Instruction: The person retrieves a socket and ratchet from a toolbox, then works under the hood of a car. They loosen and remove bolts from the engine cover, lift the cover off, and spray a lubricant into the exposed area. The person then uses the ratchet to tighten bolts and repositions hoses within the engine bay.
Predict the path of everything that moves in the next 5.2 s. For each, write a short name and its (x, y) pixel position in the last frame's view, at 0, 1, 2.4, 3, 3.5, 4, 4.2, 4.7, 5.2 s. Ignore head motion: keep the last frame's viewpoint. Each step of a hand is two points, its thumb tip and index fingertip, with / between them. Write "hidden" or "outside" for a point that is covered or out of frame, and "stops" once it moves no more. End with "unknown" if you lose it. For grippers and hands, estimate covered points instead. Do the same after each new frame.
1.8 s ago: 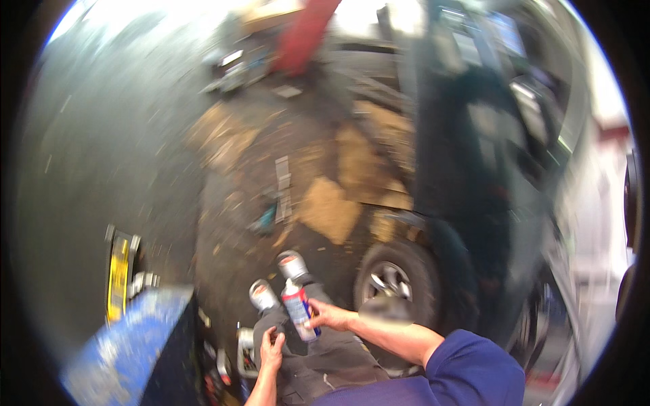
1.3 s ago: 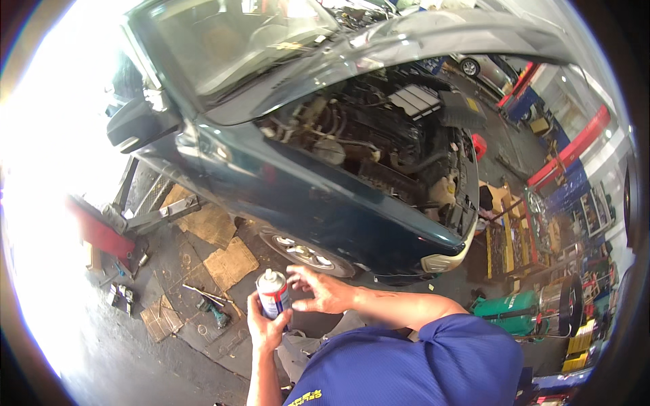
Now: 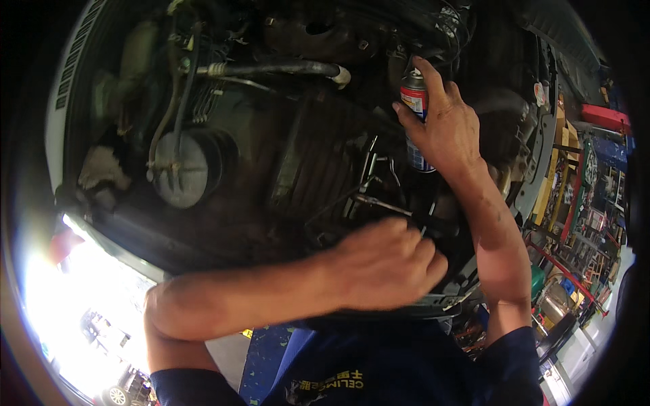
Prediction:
blue, white and red spray can: (417, 120) (417, 109) (355, 62) (305, 46) (304, 47) (309, 49) (341, 43) (357, 60) (342, 54)
left hand: (412, 269)/(412, 263) (409, 285)/(404, 279) (419, 290)/(415, 278) (423, 290)/(420, 286) (425, 294)/(419, 292) (424, 293)/(423, 286) (421, 291)/(418, 288) stops
right hand: (403, 106)/(419, 58) (401, 92)/(409, 49) (338, 53)/(323, 18) (289, 44)/(277, 20) (288, 48)/(277, 19) (297, 46)/(287, 19) (318, 38)/(306, 7) (356, 51)/(330, 29) (325, 51)/(316, 20)

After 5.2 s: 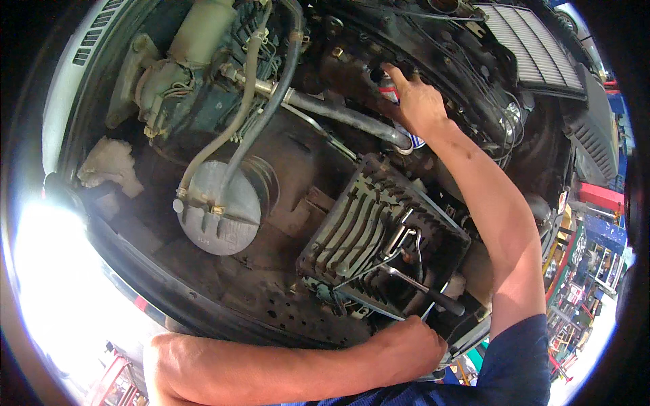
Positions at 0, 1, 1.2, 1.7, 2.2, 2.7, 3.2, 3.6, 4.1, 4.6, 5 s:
blue, white and red spray can: (400, 110) (383, 86) (380, 88) (425, 117) (407, 119) (439, 133) (445, 149) (423, 149) (424, 148) (422, 145) (429, 154)
left hand: (421, 355)/(417, 352) (437, 352)/(432, 353) (435, 352)/(431, 351) (424, 354)/(426, 346) (419, 356)/(421, 344) (418, 354)/(418, 345) (415, 350)/(418, 340) (413, 353)/(417, 343) (419, 353)/(420, 348) (420, 352)/(420, 348) (411, 353)/(419, 342)
right hand: (385, 101)/(386, 66) (362, 76)/(364, 48) (359, 79)/(363, 48) (412, 108)/(424, 70) (392, 110)/(396, 76) (429, 127)/(455, 93) (440, 139)/(471, 115) (418, 132)/(442, 110) (416, 127)/(433, 105) (414, 124)/(433, 103) (420, 147)/(448, 125)

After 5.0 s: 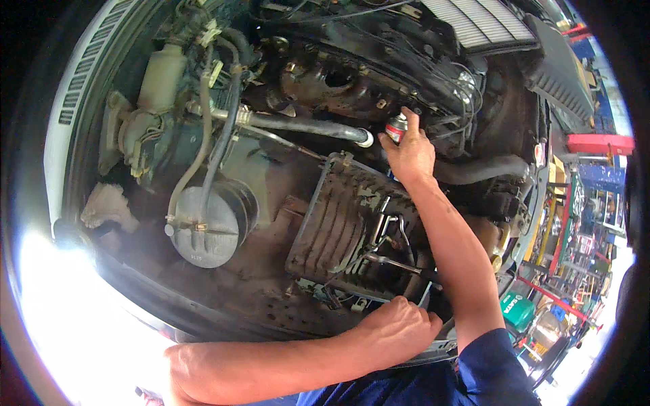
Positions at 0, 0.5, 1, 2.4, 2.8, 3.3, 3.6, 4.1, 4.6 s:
blue, white and red spray can: (396, 142) (395, 139) (397, 135) (374, 386) (220, 336) (223, 304) (230, 297) stops
left hand: (414, 334)/(419, 322) (415, 332)/(416, 326) (412, 334)/(411, 331) (287, 390)/(280, 384) (244, 365)/(244, 361) (240, 339)/(243, 339) (231, 311)/(233, 310) (202, 271)/(208, 271) (193, 263)/(203, 265)
right hand: (384, 137)/(406, 110) (384, 134)/(409, 113) (385, 133)/(411, 113) outside (214, 364)/(188, 345) (214, 317)/(205, 304) (213, 273)/(211, 265) (204, 260)/(208, 255) (205, 265)/(213, 267)

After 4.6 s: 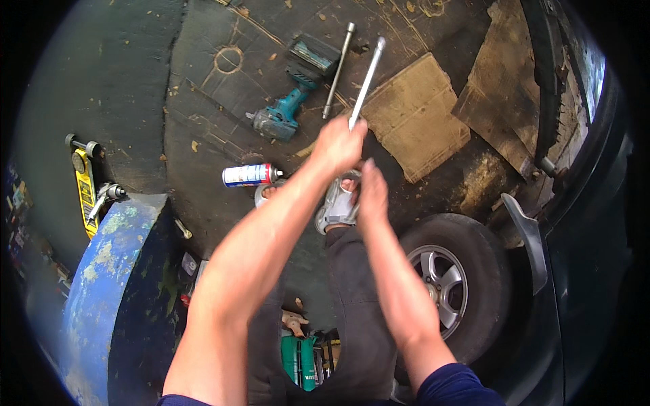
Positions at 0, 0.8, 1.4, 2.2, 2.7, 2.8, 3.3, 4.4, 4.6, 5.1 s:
chrome extension bar with socket: (367, 83) (282, 248) (311, 173) outside outside outside outside outside outside outside
short dark socket adapter: (354, 93) (358, 72) (362, 104) hidden hidden hidden hidden hidden hidden hidden
ratchet wrench with black grip: (424, 405) (424, 405) (424, 405) (424, 405) (424, 405) (424, 405) (424, 405) (436, 379) (423, 391) outside
left hand: (367, 126)/(354, 143) (334, 248)/(326, 251) (333, 184)/(327, 195) (305, 357)/(296, 376) unknown
right hand: (362, 163)/(350, 170) (336, 99)/(353, 98) (329, 215)/(334, 225) (326, 394)/(324, 377) outside outside outside (432, 391)/(431, 384) (429, 401)/(427, 394) outside

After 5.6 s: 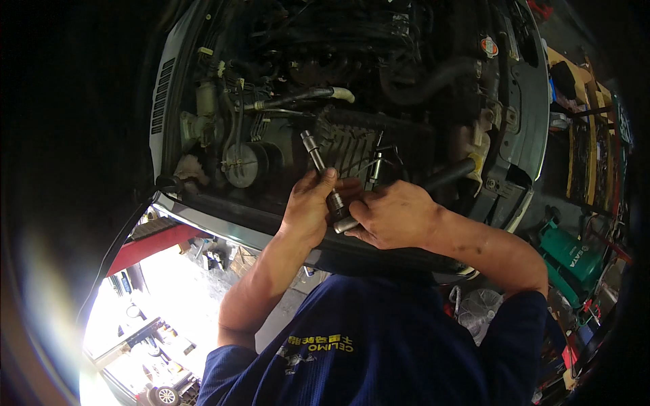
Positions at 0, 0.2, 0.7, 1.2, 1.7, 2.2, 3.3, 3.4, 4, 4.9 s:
chrome extension bar with socket: (322, 171) (327, 167) (288, 105) (281, 64) hidden hidden hidden hidden hidden hidden
ratchet wrench with black grip: (404, 196) (407, 190) (360, 157) (319, 69) hidden hidden hidden hidden hidden hidden
left hand: (332, 168)/(344, 174) (338, 169)/(344, 176) (290, 107)/(304, 112) (300, 68)/(299, 80) (293, 88)/(290, 91) (312, 139)/(312, 120) (302, 169)/(307, 144) (301, 168)/(306, 144) (310, 181)/(308, 147) (318, 184)/(320, 163)
right hand: (353, 227)/(369, 209) (354, 218)/(364, 201) (385, 175)/(397, 155) (344, 68)/(341, 68) (348, 83)/(348, 77) (339, 92)/(342, 87) (350, 91)/(354, 83) (351, 91)/(353, 83) (354, 105)/(358, 104) (367, 93)/(368, 93)

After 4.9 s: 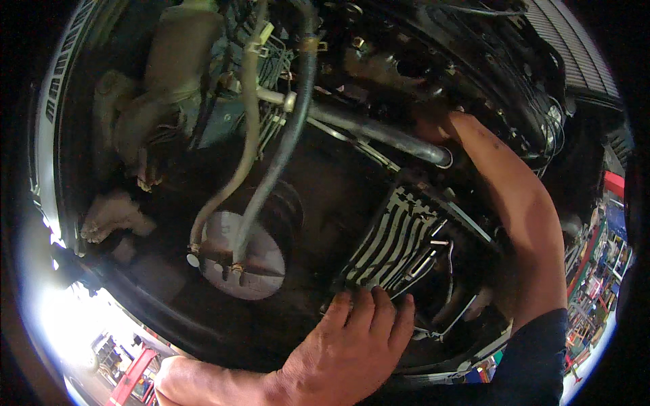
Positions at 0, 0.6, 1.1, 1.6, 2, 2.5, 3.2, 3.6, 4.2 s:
chrome extension bar with socket: hidden hidden hidden hidden (499, 152) (434, 237) (438, 230) (442, 229) (446, 232)
ratchet wrench with black grip: hidden hidden (448, 134) (473, 158) (497, 250) (432, 333) (433, 306) (435, 306) (439, 306)
left hand: (388, 331)/(400, 297) (383, 331)/(399, 297) (372, 348)/(393, 308) (378, 338)/(404, 295) (405, 164)/(401, 155) (324, 35)/(312, 44) (316, 37)/(325, 39) (319, 35)/(328, 37) (311, 31)/(322, 35)
right hand: (420, 129)/(418, 127) (417, 128)/(417, 123) (471, 132)/(463, 138) (498, 171)/(490, 174) (509, 290)/(502, 267) (447, 358)/(444, 335) (445, 341)/(446, 318) (442, 340)/(450, 317) (446, 339)/(451, 317)

